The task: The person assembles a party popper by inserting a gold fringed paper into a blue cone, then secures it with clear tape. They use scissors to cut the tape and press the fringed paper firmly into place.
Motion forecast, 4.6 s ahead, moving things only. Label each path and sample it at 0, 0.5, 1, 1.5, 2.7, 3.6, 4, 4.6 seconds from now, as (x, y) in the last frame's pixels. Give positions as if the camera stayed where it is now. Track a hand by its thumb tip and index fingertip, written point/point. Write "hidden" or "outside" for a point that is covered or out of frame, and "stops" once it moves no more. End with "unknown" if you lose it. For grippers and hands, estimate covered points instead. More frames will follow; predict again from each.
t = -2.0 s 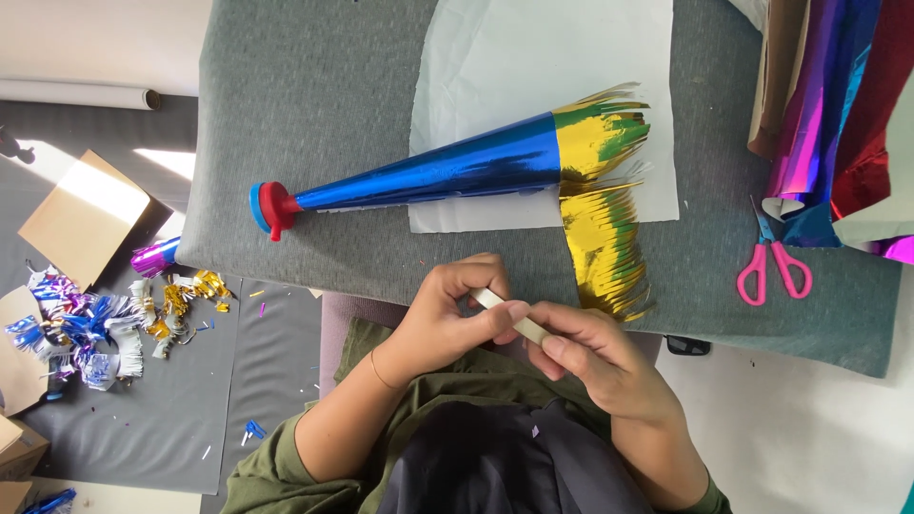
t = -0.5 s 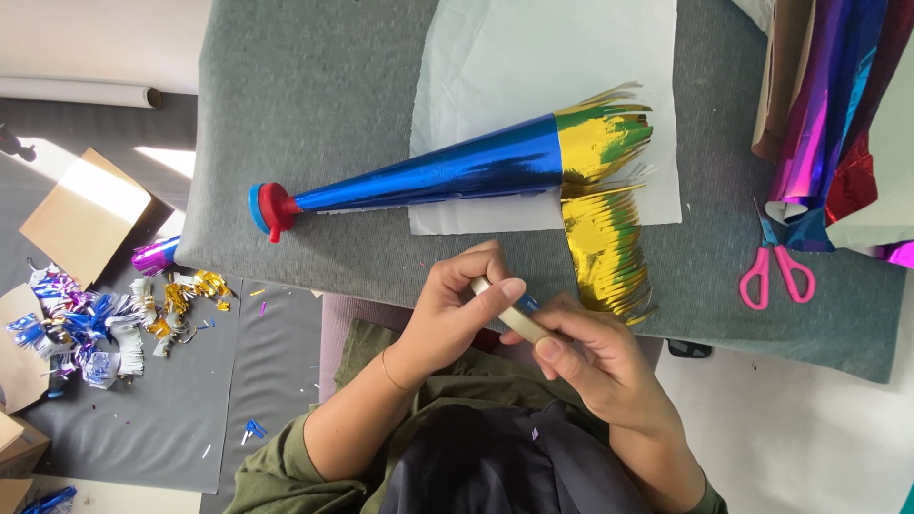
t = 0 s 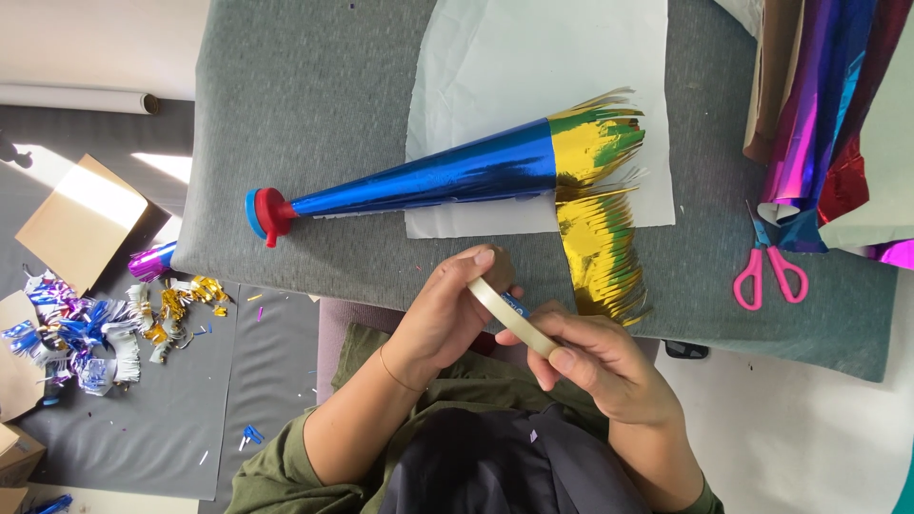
roll of clear tape: (511, 316) (511, 305) (514, 306) (514, 305) (519, 307) (513, 267) (507, 273) (502, 266)
left hand: (491, 253)/(474, 285) (492, 241)/(473, 280) (489, 244)/(477, 283) (486, 243)/(474, 284) (486, 247)/(476, 291) (548, 321)/(533, 300) (550, 311)/(543, 294) (547, 320)/(522, 299)
right hand: (553, 349)/(502, 340) (554, 338)/(503, 334) (549, 352)/(514, 352) (548, 353)/(513, 350) (554, 351)/(519, 347) (567, 301)/(568, 298) (572, 291)/(572, 304) (590, 296)/(587, 299)

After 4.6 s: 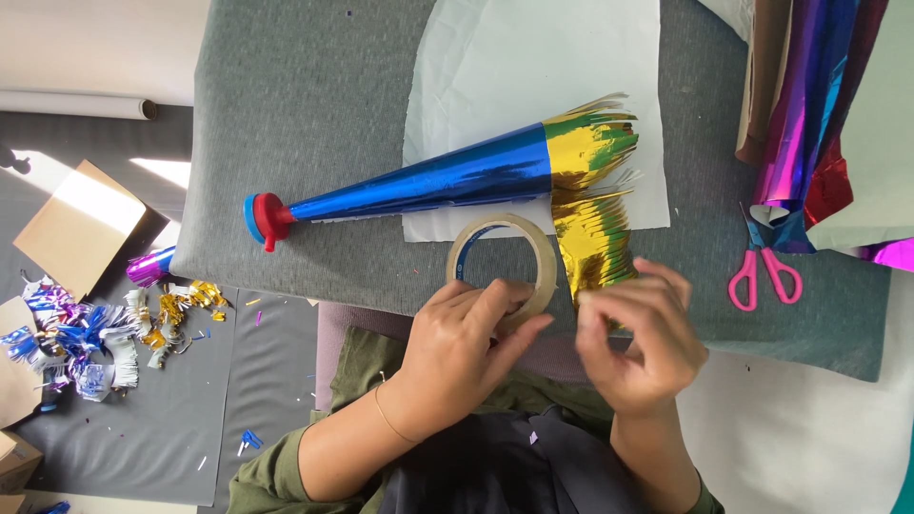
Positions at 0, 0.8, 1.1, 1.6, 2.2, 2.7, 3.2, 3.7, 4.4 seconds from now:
roll of clear tape: (501, 268) (493, 273) (519, 297) (536, 299) (519, 294) (533, 305) (540, 311) (519, 302) (574, 327)
pink-handled scissors: (760, 263) (760, 263) (760, 263) (756, 263) (704, 284) (608, 357) (606, 343) (718, 269) (734, 273)
left hand: (546, 322)/(521, 302) (542, 316)/(513, 264) (550, 343)/(563, 304) (530, 335)/(551, 292) (525, 323)/(541, 278) (538, 345)/(565, 307) (544, 352)/(571, 313) (526, 341)/(533, 244) (546, 342)/(573, 276)
right hand: (588, 298)/(585, 301) (575, 320)/(573, 315) (584, 303)/(582, 302) (752, 290)/(770, 286) (712, 306)/(727, 281) (606, 385)/(607, 329) (621, 354)/(604, 326) (695, 291)/(741, 274) (597, 317)/(595, 294)

